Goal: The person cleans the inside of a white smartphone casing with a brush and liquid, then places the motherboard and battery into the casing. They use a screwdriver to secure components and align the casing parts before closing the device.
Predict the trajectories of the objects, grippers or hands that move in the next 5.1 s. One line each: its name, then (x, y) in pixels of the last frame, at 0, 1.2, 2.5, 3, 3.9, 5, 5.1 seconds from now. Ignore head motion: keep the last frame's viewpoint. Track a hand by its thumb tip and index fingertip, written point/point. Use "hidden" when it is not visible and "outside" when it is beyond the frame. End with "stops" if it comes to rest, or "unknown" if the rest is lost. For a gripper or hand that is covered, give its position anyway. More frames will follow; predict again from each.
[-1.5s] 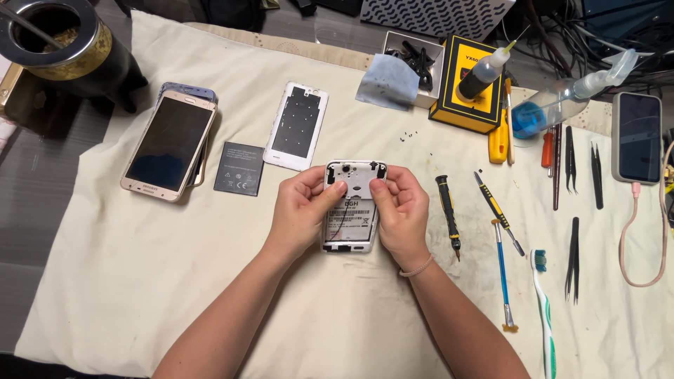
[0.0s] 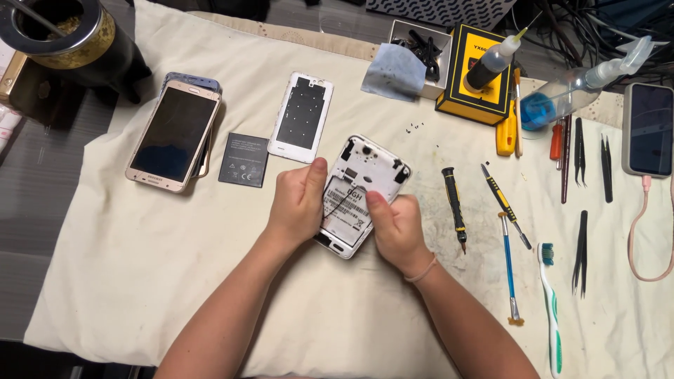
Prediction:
white smartphone with open back: (358, 197) (362, 171) (371, 194) (379, 191) (391, 194) (379, 198) (374, 205)
left hand: (318, 159)/(319, 203) (292, 156)/(303, 196) (364, 203)/(374, 187) (359, 194)/(365, 189) (364, 197)/(373, 186) (372, 212)/(379, 182) (382, 215)/(391, 189)
right hand: (372, 196)/(380, 230) (312, 215)/(314, 223) (378, 201)/(373, 191) (388, 202)/(388, 181) (415, 194)/(415, 180) (402, 200)/(400, 192) (385, 207)/(384, 201)

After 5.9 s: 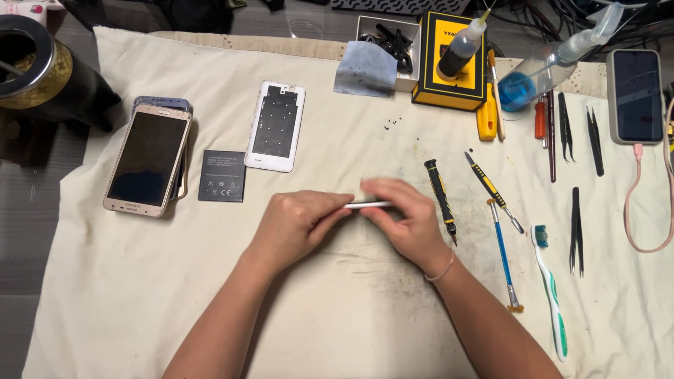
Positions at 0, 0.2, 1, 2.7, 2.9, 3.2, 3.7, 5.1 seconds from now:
white smartphone with open back: (361, 204) (351, 194) (372, 210) (381, 219) stops
black and yellow precision screwdriver: (441, 200) (441, 200) (441, 200) (441, 200) (441, 200) (445, 166) (475, 126) (417, 160)
left hand: (345, 209)/(352, 200) (331, 204)/(337, 190) (352, 207)/(366, 190) unknown
right hand: (363, 206)/(362, 187) (364, 202)/(355, 189) (397, 208)/(387, 195) (368, 265)/(377, 224) (433, 218)/(459, 210) (441, 188)/(449, 199) (446, 127)/(442, 136) (389, 161)/(392, 160)

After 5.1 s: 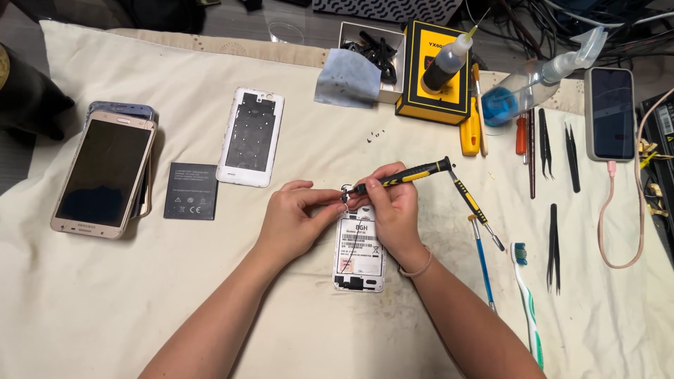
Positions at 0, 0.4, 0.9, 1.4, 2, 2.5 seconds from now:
black and yellow precision screwdriver: (400, 178) (397, 180) (397, 181) (398, 181) (396, 182) (446, 178)
left hand: (341, 208)/(341, 195) (341, 204)/(345, 197) (339, 203)/(344, 195) (334, 197)/(342, 194) (334, 196)/(342, 193) (342, 197)/(336, 166)
right hand: (371, 177)/(374, 176) (368, 181)/(370, 179) (365, 183)/(370, 180) (366, 182)/(369, 180) (360, 185)/(366, 183) (416, 168)/(420, 174)

